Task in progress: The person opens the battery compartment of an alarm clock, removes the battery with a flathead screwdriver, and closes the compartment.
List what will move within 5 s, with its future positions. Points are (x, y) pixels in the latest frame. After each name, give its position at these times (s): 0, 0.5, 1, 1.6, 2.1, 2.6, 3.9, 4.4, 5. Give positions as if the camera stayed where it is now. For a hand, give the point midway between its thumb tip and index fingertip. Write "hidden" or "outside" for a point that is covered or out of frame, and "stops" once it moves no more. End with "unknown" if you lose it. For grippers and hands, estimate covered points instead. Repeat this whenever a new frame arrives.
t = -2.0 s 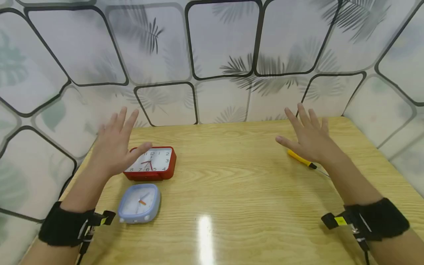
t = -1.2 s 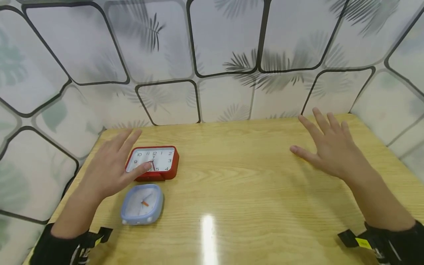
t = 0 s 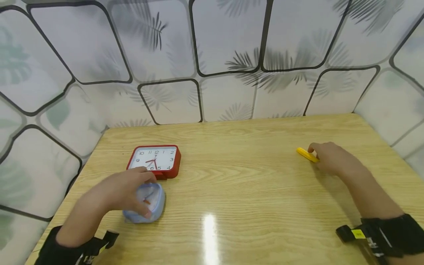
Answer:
light blue alarm clock: (144, 203) (149, 203) (166, 192) (184, 181) (200, 188) (219, 206) (244, 201) stops
light blue battery cover: hidden hidden hidden hidden (212, 201) (228, 221) (246, 208) stops
left hand: (155, 201) (162, 204) (173, 188) (186, 179) (198, 183) (216, 204) (224, 228) stops
right hand: (313, 158) (314, 158) (302, 152) (269, 166) (241, 193) (229, 216) (249, 206) stops

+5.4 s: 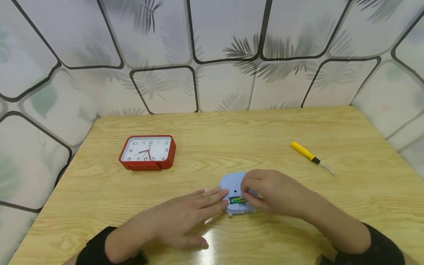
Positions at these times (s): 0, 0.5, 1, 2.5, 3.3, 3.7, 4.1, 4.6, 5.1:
light blue alarm clock: (239, 193) (238, 193) (233, 189) (229, 185) hidden hidden (228, 185) stops
yellow-handled screwdriver: (311, 157) (311, 157) (311, 157) (267, 153) (250, 170) (257, 169) (263, 166) (265, 174) (264, 174)
light blue battery cover: (250, 194) (262, 183) (272, 175) (277, 178) stops
green and gold battery: (239, 199) (239, 199) (234, 195) (230, 190) (230, 190) (230, 190) (230, 190) (227, 193) (226, 192)
left hand: (220, 221) (219, 220) (214, 215) (210, 211) unknown
right hand: (245, 194) (269, 170) (276, 177) (265, 144) (248, 167) (255, 171) (260, 169) (262, 177) (259, 175)

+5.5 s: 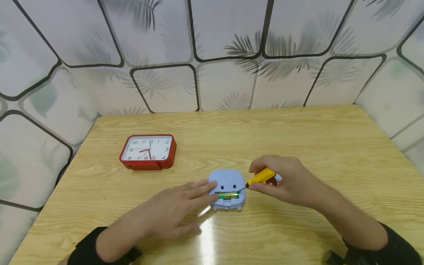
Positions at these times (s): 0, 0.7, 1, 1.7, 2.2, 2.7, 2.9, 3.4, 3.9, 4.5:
yellow-handled screwdriver: (256, 180) (249, 180) (250, 168) (257, 162) (282, 150) (292, 163) (291, 165) stops
right hand: (250, 181) (247, 182) (247, 167) (253, 157) (276, 153) (283, 167) (284, 168) (283, 163) (249, 186) (239, 198)

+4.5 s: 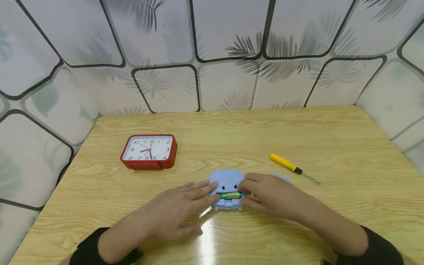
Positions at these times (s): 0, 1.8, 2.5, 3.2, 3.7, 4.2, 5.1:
light blue alarm clock: hidden hidden hidden (228, 190) (230, 192) (234, 197) (235, 199)
light blue battery cover: (281, 177) (281, 177) (281, 177) (277, 180) (273, 184) (238, 204) (236, 206)
green and gold battery: (231, 195) (297, 153) stops
right hand: (240, 198) (298, 151) (297, 154) (279, 185) (276, 188) (245, 206) (241, 208)

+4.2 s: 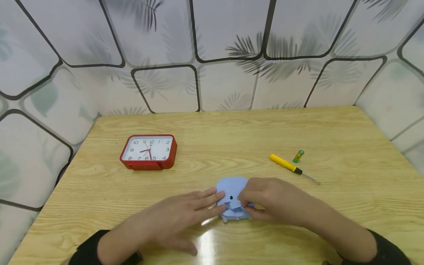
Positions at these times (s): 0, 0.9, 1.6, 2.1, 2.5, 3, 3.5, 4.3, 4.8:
light blue alarm clock: (235, 198) (235, 199) (235, 199) (235, 199) (235, 199) (235, 199) (236, 199) (234, 197) (223, 205)
light blue battery cover: (239, 205) (236, 207) (236, 207) (236, 207) (236, 207) (236, 208) (237, 208) (236, 206) (230, 217)
right hand: (245, 206) (241, 209) (240, 211) (239, 214) (241, 216) (242, 197) (245, 198) (245, 194) (241, 205)

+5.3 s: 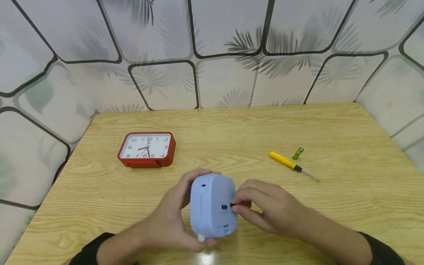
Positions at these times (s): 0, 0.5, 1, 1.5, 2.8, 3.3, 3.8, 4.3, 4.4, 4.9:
light blue alarm clock: (213, 206) (213, 207) (213, 209) (213, 210) (203, 199) (187, 198) (171, 200) (155, 199) (153, 199) (144, 199)
left hand: (215, 205) (214, 204) (215, 205) (216, 207) (208, 198) (193, 196) (177, 200) (165, 199) (169, 197) (162, 199)
right hand: (234, 206) (236, 206) (235, 207) (234, 208) (253, 179) (274, 164) (280, 172) stops

